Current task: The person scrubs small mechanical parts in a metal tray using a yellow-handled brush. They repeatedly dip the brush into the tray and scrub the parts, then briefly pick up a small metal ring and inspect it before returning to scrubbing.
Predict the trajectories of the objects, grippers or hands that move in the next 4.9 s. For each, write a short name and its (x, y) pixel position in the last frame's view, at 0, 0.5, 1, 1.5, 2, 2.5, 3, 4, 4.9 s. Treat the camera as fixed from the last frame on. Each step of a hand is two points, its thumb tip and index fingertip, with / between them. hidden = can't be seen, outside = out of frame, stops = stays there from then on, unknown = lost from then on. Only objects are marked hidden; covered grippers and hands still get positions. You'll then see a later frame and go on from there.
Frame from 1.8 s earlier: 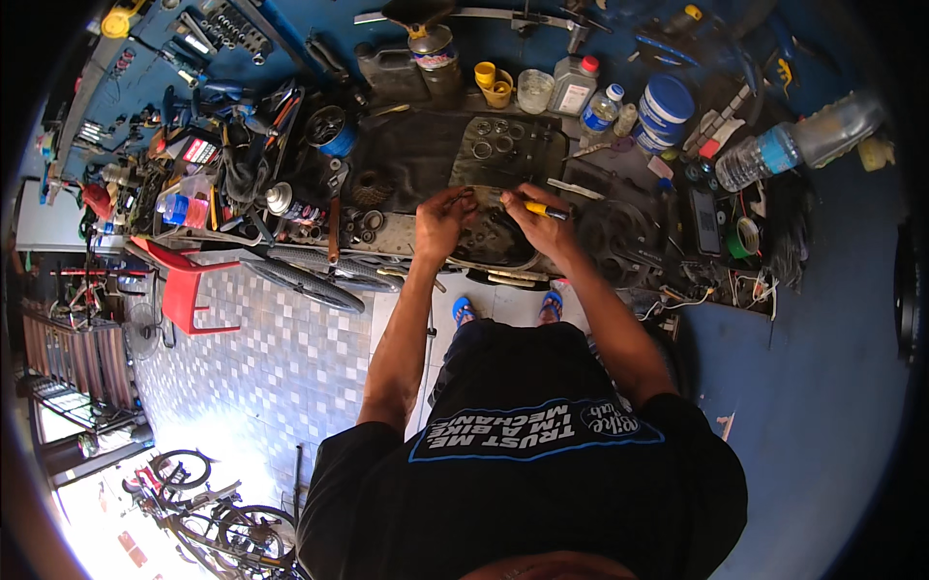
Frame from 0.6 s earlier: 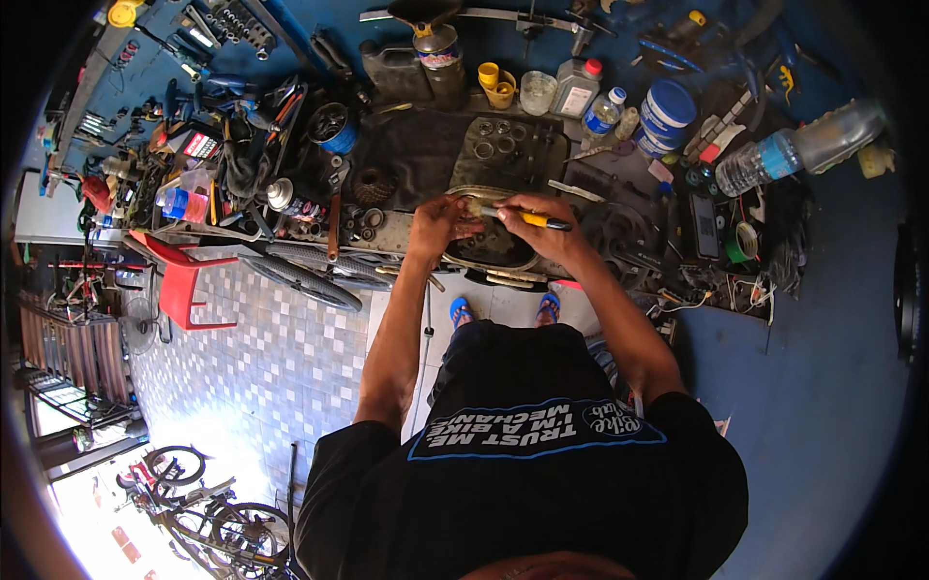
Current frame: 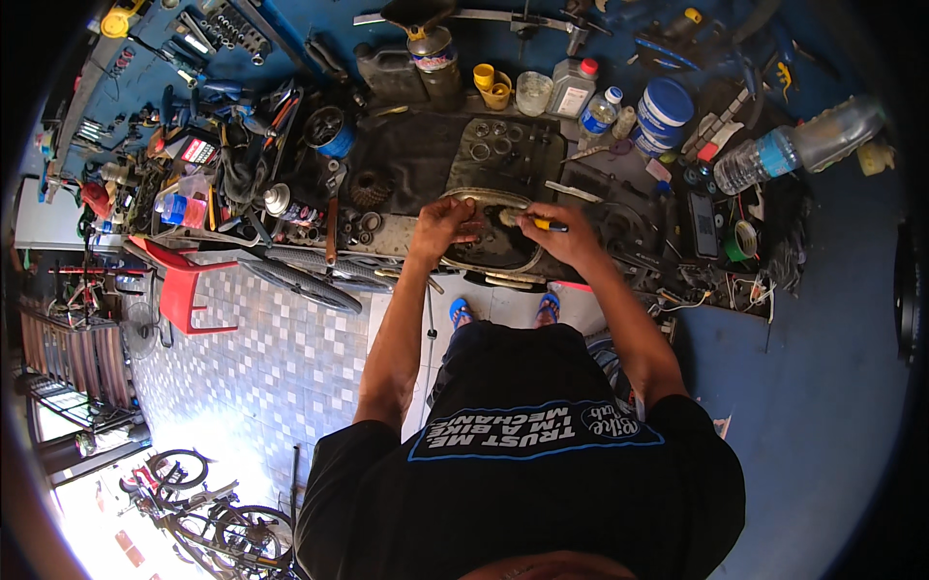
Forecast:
yellow-handled brush: (534, 222) (531, 234) (523, 214) (520, 226) (541, 235) (555, 262) (543, 257) (541, 241) (525, 221)
thin metal ring: (470, 210) (467, 206) (466, 211) (466, 199) (476, 196) hidden hidden (463, 172) (463, 172)
left hand: (470, 203)/(472, 209) (462, 210)/(467, 212) (458, 214)/(463, 205) (458, 204)/(461, 195) (472, 200)/(466, 197) (471, 170)/(472, 171) (448, 166)/(443, 165) (470, 245)/(470, 227) (477, 230)/(478, 217)
right hand: (520, 223)/(523, 215) (519, 240)/(525, 228) (498, 208)/(506, 210) (496, 219)/(499, 220) (526, 233)/(532, 229) (540, 260)/(543, 253) (527, 257)/(533, 249) (526, 241)/(532, 233) (502, 218)/(511, 219)

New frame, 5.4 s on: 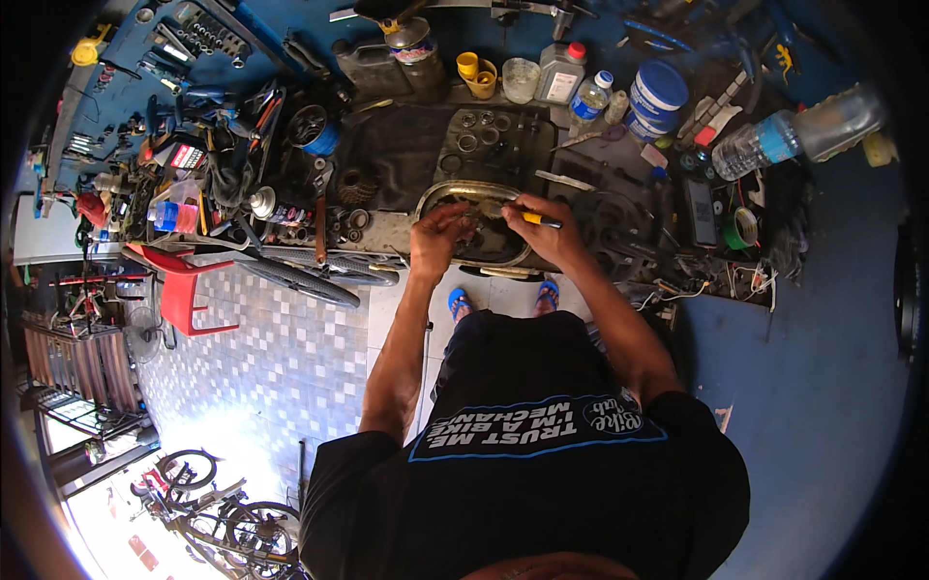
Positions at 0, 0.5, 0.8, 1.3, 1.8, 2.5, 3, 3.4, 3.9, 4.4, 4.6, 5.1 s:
yellow-handled brush: (523, 216) (524, 226) (524, 216) (521, 227) (522, 220) (522, 230) (534, 243) (537, 231) (522, 222) (519, 216) (514, 220) (517, 232)
small dark metal part: (470, 220) (467, 222) (468, 220) (472, 217) (466, 215) (467, 217) (474, 189) hidden hidden hidden hidden hidden
left hand: (466, 219)/(464, 204) (469, 228)/(464, 212) (470, 222)/(468, 209) (472, 225)/(469, 207) (465, 224)/(461, 202) (463, 220)/(464, 199) (475, 188)/(474, 175) (481, 203)/(480, 191) (474, 218)/(465, 207) (464, 211)/(457, 205) stops
right hand: (503, 213)/(506, 206) (505, 223)/(516, 218) (498, 213)/(506, 215) (505, 232)/(515, 220) (497, 218)/(505, 214) (508, 230)/(516, 226) (521, 244)/(530, 239) (522, 232)/(530, 225) (504, 222)/(514, 217) (494, 210)/(500, 212) (495, 211)/(503, 212) (507, 231)/(514, 221)

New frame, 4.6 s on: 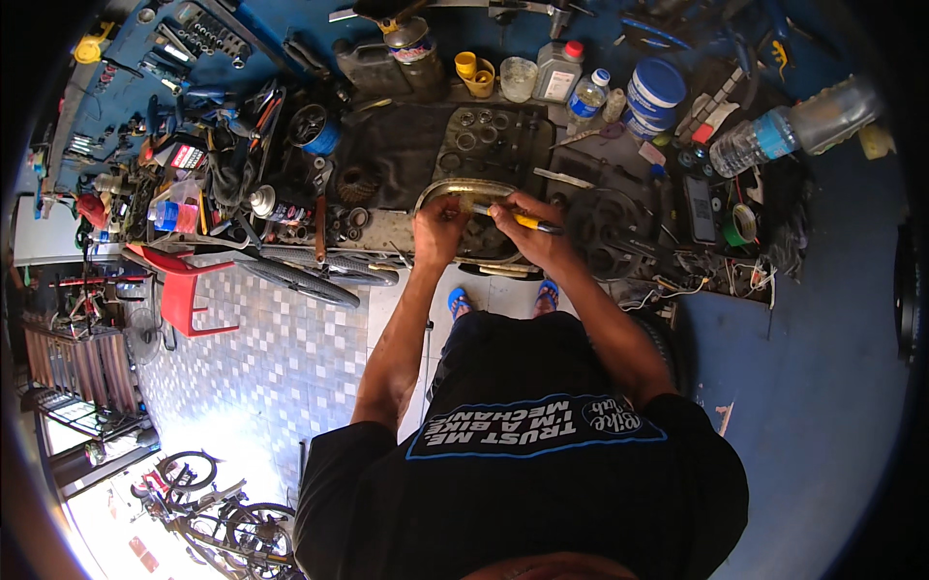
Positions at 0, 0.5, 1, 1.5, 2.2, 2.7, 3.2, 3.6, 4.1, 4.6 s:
yellow-handled brush: (514, 217) (517, 230) (509, 218) (515, 228) (515, 216) (517, 216) (525, 218) (537, 242) (544, 231) (520, 230)
left hand: (468, 212)/(460, 201) (466, 215)/(462, 202) (462, 217)/(455, 206) (466, 210)/(459, 198) (463, 210)/(458, 198) (467, 209)/(460, 196) (469, 212)/(464, 201) (477, 202)/(473, 192) (459, 201)/(460, 192) (454, 240)/(453, 223)
right hand: (495, 209)/(503, 210) (507, 229)/(514, 219) (489, 213)/(497, 212) (502, 228)/(512, 220) (494, 208)/(505, 207) (495, 204)/(505, 207) (508, 214)/(519, 211) (520, 237)/(528, 234) (527, 224)/(531, 222) (504, 230)/(513, 223)

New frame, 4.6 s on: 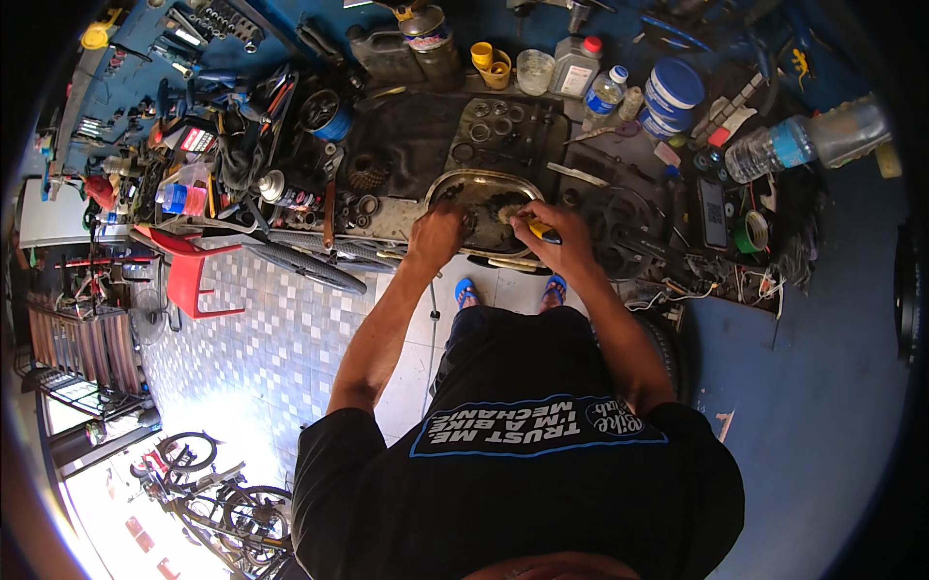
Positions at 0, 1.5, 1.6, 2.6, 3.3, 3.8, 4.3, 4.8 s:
left hand: (462, 232)/(462, 214) (481, 212)/(473, 197) (479, 211)/(472, 197) (481, 215)/(468, 201) (488, 219)/(484, 201) (482, 218)/(476, 206) (483, 213)/(477, 202) (487, 207)/(481, 191)
right hand: (513, 224)/(523, 217) (513, 204)/(522, 204) (515, 204)/(524, 205) (498, 208)/(503, 197) (521, 234)/(527, 218) (505, 200)/(514, 201) (512, 199)/(517, 207) (516, 200)/(522, 208)

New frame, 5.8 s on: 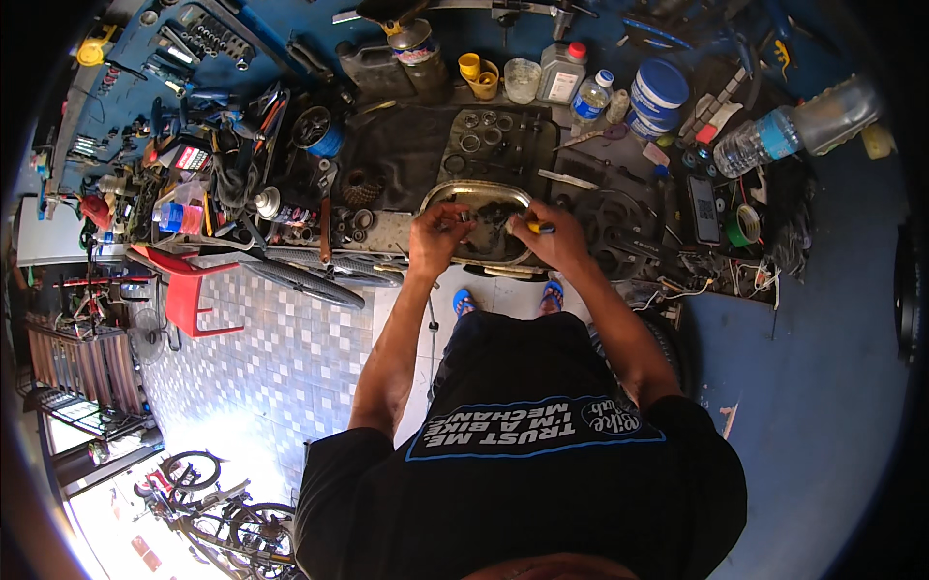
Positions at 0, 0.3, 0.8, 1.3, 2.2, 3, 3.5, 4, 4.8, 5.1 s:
yellow-handled brush: (530, 226) (519, 221) (520, 225) (537, 216) (519, 219) (527, 219) (557, 205) (531, 228) (529, 220) (543, 228)
small dark metal part: (466, 217) (463, 221) (467, 220) (476, 215) (472, 222) (477, 223) (472, 219) (467, 214) (468, 216) (485, 204)
left hand: (472, 226)/(467, 209) (469, 225)/(463, 210) (475, 227)/(467, 214) (479, 223)/(473, 207) (476, 226)/(467, 210) (478, 224)/(478, 217) (495, 228)/(490, 210) (476, 216)/(472, 200) (471, 217)/(469, 204) (485, 214)/(482, 193)
right hand: (509, 223)/(528, 220) (491, 213)/(499, 217) (493, 220)/(506, 224) (511, 203)/(526, 213) (488, 214)/(503, 219) (502, 209)/(519, 211) (531, 194)/(542, 201) (513, 226)/(524, 217) (507, 209)/(511, 215) (522, 221)/(526, 219)

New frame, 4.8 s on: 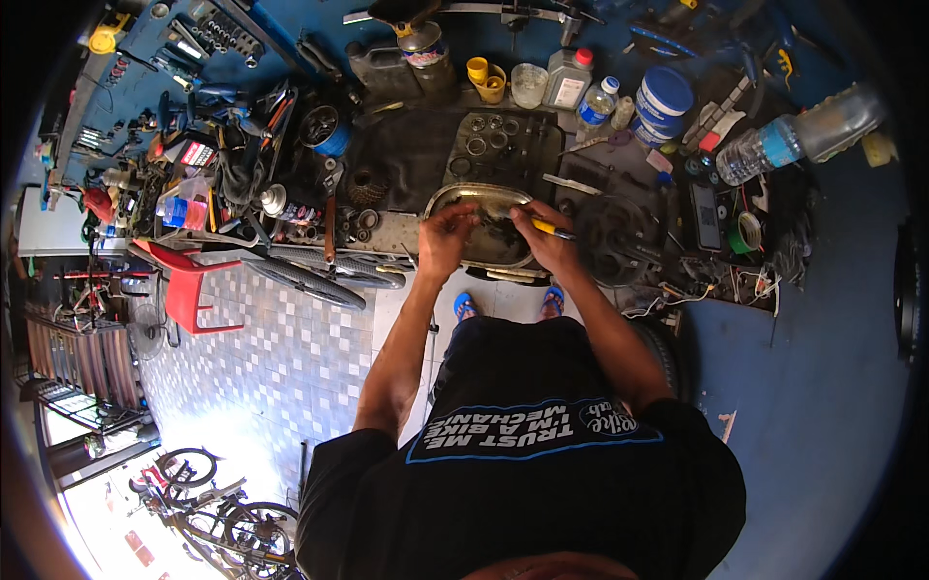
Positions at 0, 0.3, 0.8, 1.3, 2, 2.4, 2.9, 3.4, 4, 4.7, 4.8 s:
yellow-handled brush: (534, 222) (548, 231) (557, 247) (548, 232) (530, 228) (512, 228) (521, 220) (528, 218) stops
small dark metal part: (473, 216) (492, 205) hidden hidden hidden hidden hidden hidden hidden hidden hidden
small dark metal part: hidden hidden hidden hidden (464, 226) (469, 221) (474, 221) (474, 214) stops
left hand: (477, 218)/(475, 205) (492, 214)/(489, 194) (479, 180)/(478, 168) (452, 184)/(455, 175) (468, 234)/(458, 221) (475, 219)/(466, 205) (474, 222)/(463, 215) (475, 216)/(468, 205) (479, 220)/(470, 207) (481, 218)/(472, 205) (482, 216)/(475, 202)
right hand: (513, 210)/(517, 217) (527, 223)/(531, 221) (538, 240)/(539, 237) (528, 226)/(530, 221) (514, 230)/(522, 219) (487, 222)/(496, 220) (499, 217)/(508, 214) (506, 209)/(510, 208) (503, 217)/(508, 211) (509, 212)/(514, 215) (512, 213)/(518, 216)

